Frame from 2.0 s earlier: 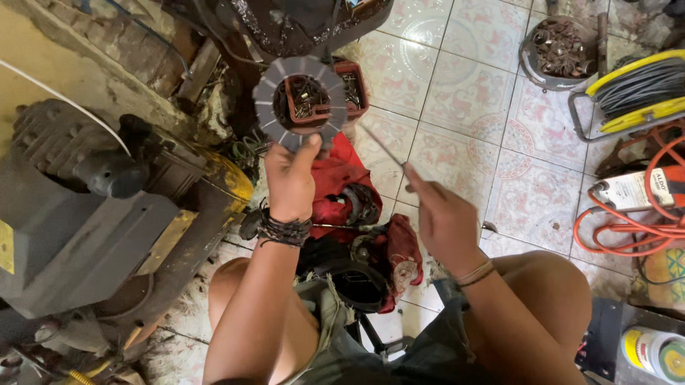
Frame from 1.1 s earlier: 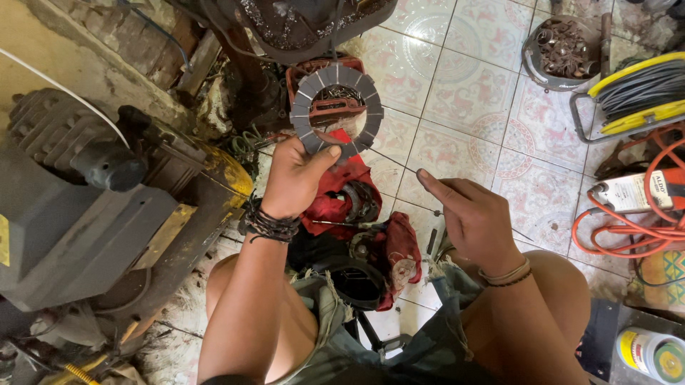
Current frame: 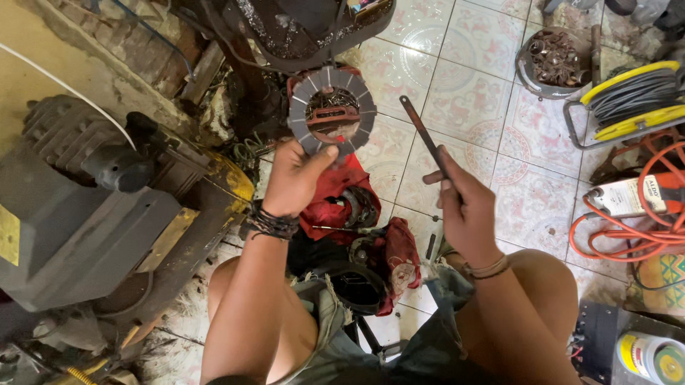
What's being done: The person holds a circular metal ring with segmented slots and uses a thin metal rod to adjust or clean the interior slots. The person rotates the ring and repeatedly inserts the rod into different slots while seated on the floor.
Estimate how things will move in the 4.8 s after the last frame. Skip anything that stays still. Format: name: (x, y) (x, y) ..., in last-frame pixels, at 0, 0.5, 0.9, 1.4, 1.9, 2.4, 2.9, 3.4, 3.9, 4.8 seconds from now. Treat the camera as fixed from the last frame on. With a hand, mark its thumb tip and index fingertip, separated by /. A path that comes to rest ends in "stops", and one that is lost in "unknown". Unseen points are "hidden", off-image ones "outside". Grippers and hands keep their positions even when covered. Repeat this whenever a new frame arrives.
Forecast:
slotted gray metal ring: (332, 112) (355, 124) (390, 149) (390, 157) (377, 151) (376, 151) (373, 152) (363, 148) (357, 144) (350, 142)
thin metal hacksaw blade: (431, 148) (410, 153) (437, 149) (435, 154) (413, 176) (411, 178) (409, 181) (411, 174) (396, 164) (392, 163)
left hand: (336, 149)/(340, 147) (363, 159)/(368, 156) (387, 177)/(390, 181) (400, 183)/(407, 185) (390, 174)/(398, 173) (386, 173)/(396, 170) (388, 173)/(394, 170) (383, 169)/(388, 167) (375, 165)/(379, 163) (368, 163)/(374, 161)
right hand: (450, 183)/(443, 151) (424, 187)/(418, 154) (431, 170)/(416, 165) (438, 169)/(416, 165) (429, 180)/(411, 212) (428, 178)/(415, 214) (423, 182)/(412, 214) (422, 190)/(419, 159) (417, 202)/(406, 165) (416, 203)/(401, 166)

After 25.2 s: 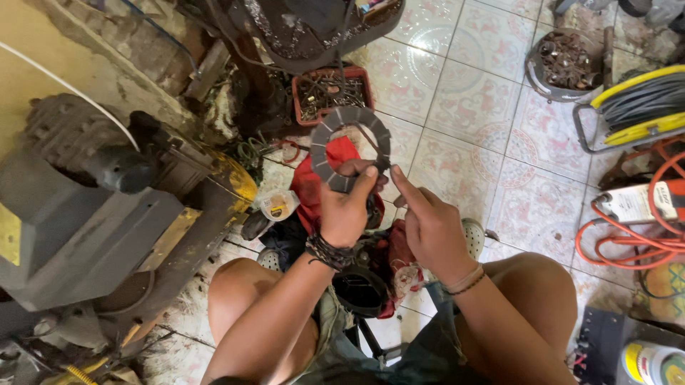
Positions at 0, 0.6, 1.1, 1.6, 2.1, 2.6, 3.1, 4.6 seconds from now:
slotted gray metal ring: (350, 148) (352, 148) (332, 139) (340, 142) (347, 145) (335, 141) (341, 142) (298, 126)
thin metal hacksaw blade: (391, 166) (391, 165) (385, 169) (387, 169) (388, 167) (386, 169) (387, 168) (385, 180)
left hand: (369, 168)/(373, 171) (371, 169)/(374, 173) (355, 161)/(357, 166) (357, 164)/(361, 169) (366, 168)/(368, 175) (355, 163)/(358, 166) (358, 163)/(362, 168) (330, 142)/(329, 143)
right hand: (415, 207)/(394, 171) (417, 207)/(395, 172) (419, 215)/(396, 181) (418, 214)/(397, 180) (414, 206)/(394, 173) (419, 216)/(396, 184) (420, 213)/(396, 180) (426, 220)/(398, 195)

